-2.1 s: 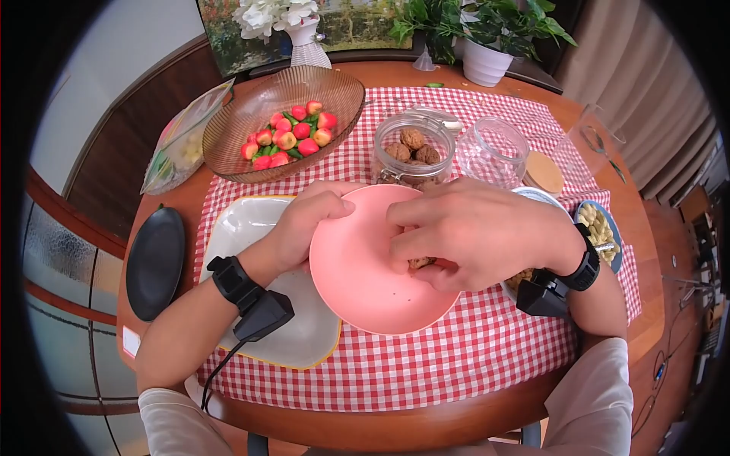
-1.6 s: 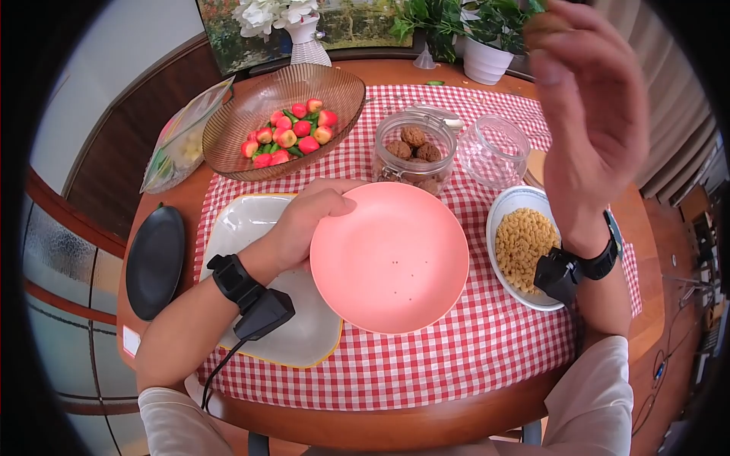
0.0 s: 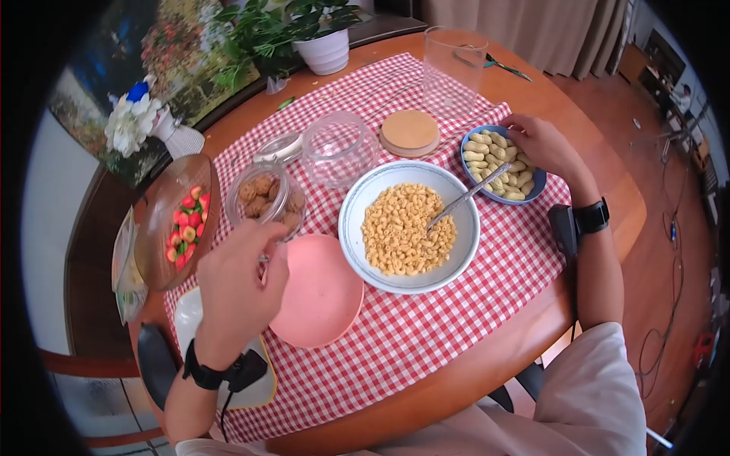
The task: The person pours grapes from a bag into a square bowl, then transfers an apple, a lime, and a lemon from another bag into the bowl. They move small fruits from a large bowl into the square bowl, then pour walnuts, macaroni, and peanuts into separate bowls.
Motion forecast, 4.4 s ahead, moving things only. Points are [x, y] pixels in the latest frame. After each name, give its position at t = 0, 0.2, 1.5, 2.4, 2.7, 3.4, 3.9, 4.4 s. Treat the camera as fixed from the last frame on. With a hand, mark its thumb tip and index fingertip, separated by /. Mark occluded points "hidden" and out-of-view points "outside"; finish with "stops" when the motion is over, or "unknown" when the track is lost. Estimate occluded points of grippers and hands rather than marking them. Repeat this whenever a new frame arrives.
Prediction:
blue bowl: [503, 164] [502, 163] [387, 239] [388, 259] [388, 262] [387, 269] stops
tall clear jar: [453, 72] [453, 72] [443, 69] [469, 119] [466, 124] [509, 128] stops
handful of peanuts: hidden hidden hidden hidden hidden hidden [357, 220] [525, 44]
left hand: [283, 251]/[284, 235] [349, 264]/[370, 278] [313, 229]/[362, 241] [314, 237]/[360, 225] [314, 239]/[359, 232] [315, 246]/[362, 239] [316, 254]/[358, 239] [315, 253]/[358, 237]
right hand: [509, 131]/[505, 127] [504, 131]/[501, 128] [443, 37]/[439, 28] [487, 130]/[490, 123] [483, 135]/[497, 133] [446, 136]/[450, 111] [402, 234]/[378, 218] [498, 54]/[490, 41]

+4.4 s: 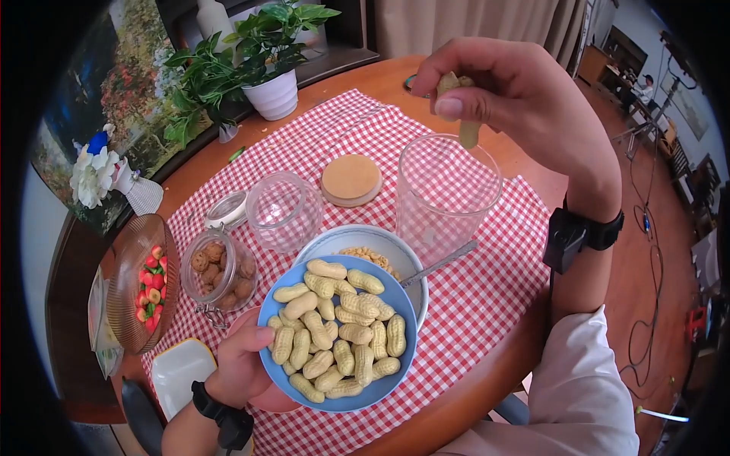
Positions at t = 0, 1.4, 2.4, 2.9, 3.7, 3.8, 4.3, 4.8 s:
blue bowl: [338, 333] [340, 327] [335, 330] [356, 360] [330, 340] [331, 334] [332, 344] [332, 332]
tall clear jar: [445, 199] [423, 194] [453, 205] stops
handful of peanuts: [459, 100] [407, 220] [429, 239] stops
handful of peanuts: hidden hidden hidden hidden [268, 354] [265, 351] [264, 315] [462, 139]
left hand: [264, 330]/[307, 304] [272, 323]/[321, 301] [272, 330]/[332, 283] [282, 325]/[316, 305] [276, 333]/[294, 308] [250, 307]/[293, 301] [252, 313]/[298, 300] [256, 301]/[314, 285]
right hand: [432, 107]/[425, 90] [448, 137]/[433, 123] [450, 154]/[430, 156] [339, 356]/[296, 307] [295, 364]/[266, 321] [295, 359]/[272, 320] [280, 340]/[266, 319] [452, 154]/[452, 142]

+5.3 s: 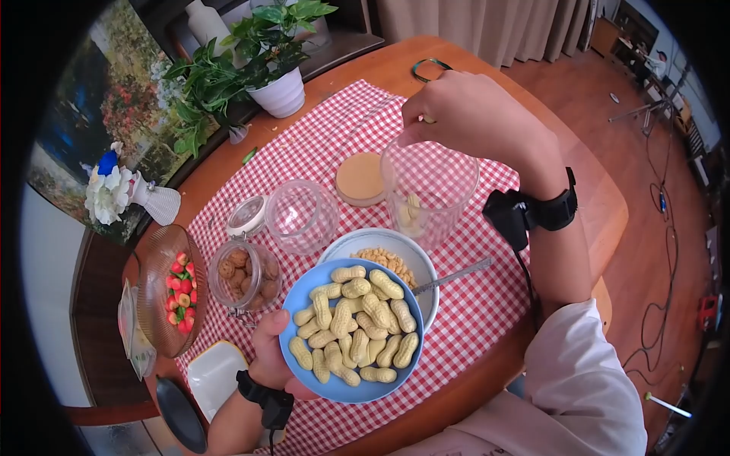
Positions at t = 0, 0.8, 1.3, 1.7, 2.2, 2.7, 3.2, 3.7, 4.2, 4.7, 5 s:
blue bowl: [351, 331] [352, 330] [352, 329] [352, 329] [356, 326] [350, 328] [363, 324] stops
tall clear jar: [428, 192] [412, 193] stops
handful of peanuts: [430, 119] [410, 214] [410, 214] [410, 214] [410, 214] [410, 214] [410, 214] [410, 214] hidden hidden hidden
handful of peanuts: hidden hidden hidden hidden hidden hidden [313, 321] [347, 229] [399, 106] [385, 127] [384, 133]
left hand: [286, 310]/[343, 287] [284, 314]/[340, 286] [283, 311]/[340, 285] [282, 309]/[340, 282] [280, 303]/[329, 285] [272, 304]/[323, 281] [288, 305]/[331, 299] [286, 308]/[323, 298] [286, 310]/[337, 295] stops
right hand: [411, 135]/[418, 124] [351, 138]/[399, 144] [353, 133]/[381, 138] [347, 141]/[378, 142] [343, 198]/[357, 179] [352, 356]/[306, 332] [329, 350]/[310, 327] [312, 318]/[297, 303] [368, 124]/[375, 120] [358, 138]/[371, 131] [358, 144]/[370, 135]

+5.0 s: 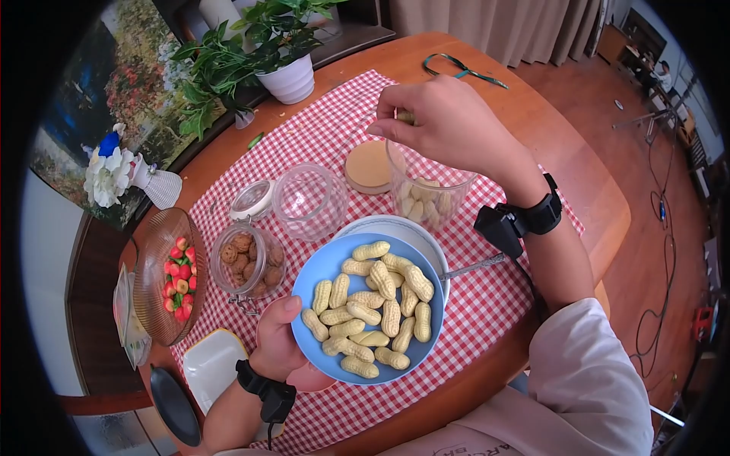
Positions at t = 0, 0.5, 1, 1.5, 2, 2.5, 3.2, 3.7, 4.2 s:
handful of peanuts: [406, 116] [406, 121] [414, 153] [422, 187] hidden hidden hidden hidden hidden
handful of peanuts: hidden hidden hidden hidden hidden [319, 294] [320, 310] [311, 316] [310, 296]
right hand: [376, 128]/[387, 120] [366, 142]/[391, 127] [395, 57]/[420, 96] [389, 61]/[432, 116] [374, 336]/[327, 268] [365, 349]/[312, 315] [339, 330]/[325, 308] [332, 322]/[323, 297] [320, 307]/[316, 285]

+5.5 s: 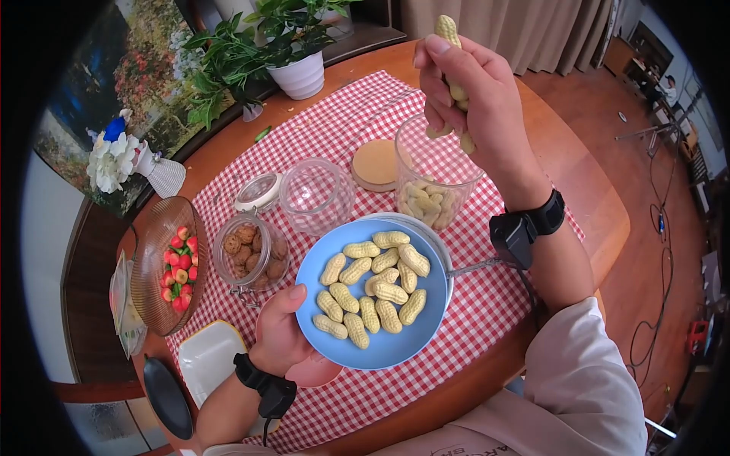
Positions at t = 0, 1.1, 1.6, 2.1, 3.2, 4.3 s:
handful of peanuts: [456, 91] [490, 78] [459, 103] [473, 100] [466, 99] [464, 103]
right hand: [434, 38]/[413, 65] [427, 91]/[447, 89] [442, 16]/[449, 81] [459, 6]/[470, 73] [456, 19]/[459, 75] [448, 29]/[457, 83]

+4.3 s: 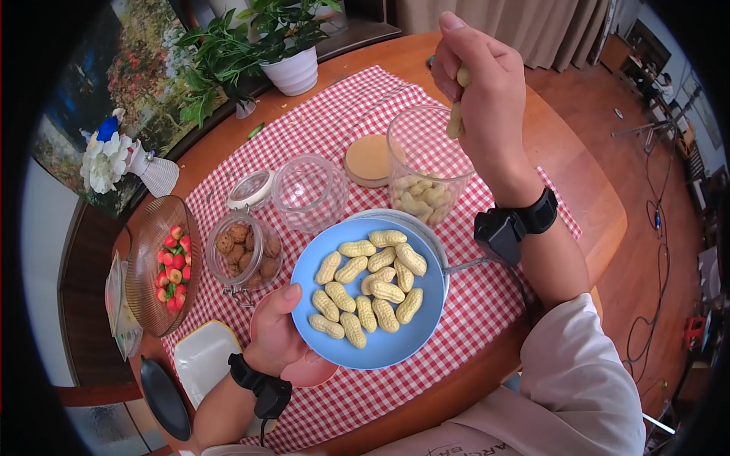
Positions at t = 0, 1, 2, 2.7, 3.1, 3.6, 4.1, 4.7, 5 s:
blue bowl: [366, 293] [365, 292] [366, 293] [366, 293] [353, 287] [353, 286] [359, 289] stops
handful of peanuts: [460, 97] [459, 83] [462, 77] [419, 192] hidden hidden hidden hidden hidden
handful of peanuts: hidden hidden hidden hidden hidden [317, 288] [319, 293] [302, 253] [427, 71]
left hand: [288, 283]/[334, 265] [287, 278]/[335, 263] [288, 282]/[333, 265] [288, 283]/[333, 263] [276, 278]/[326, 251] [277, 280]/[325, 251] [286, 284]/[332, 259] [287, 270]/[327, 253] [284, 277]/[332, 260]
right hand: [444, 21]/[452, 76] [445, 22]/[452, 76] [447, 20]/[450, 73] [375, 128]/[364, 127] [369, 326]/[317, 298] [339, 292]/[311, 270] [337, 295]/[324, 265] [313, 262]/[298, 239] [392, 39]/[386, 34]

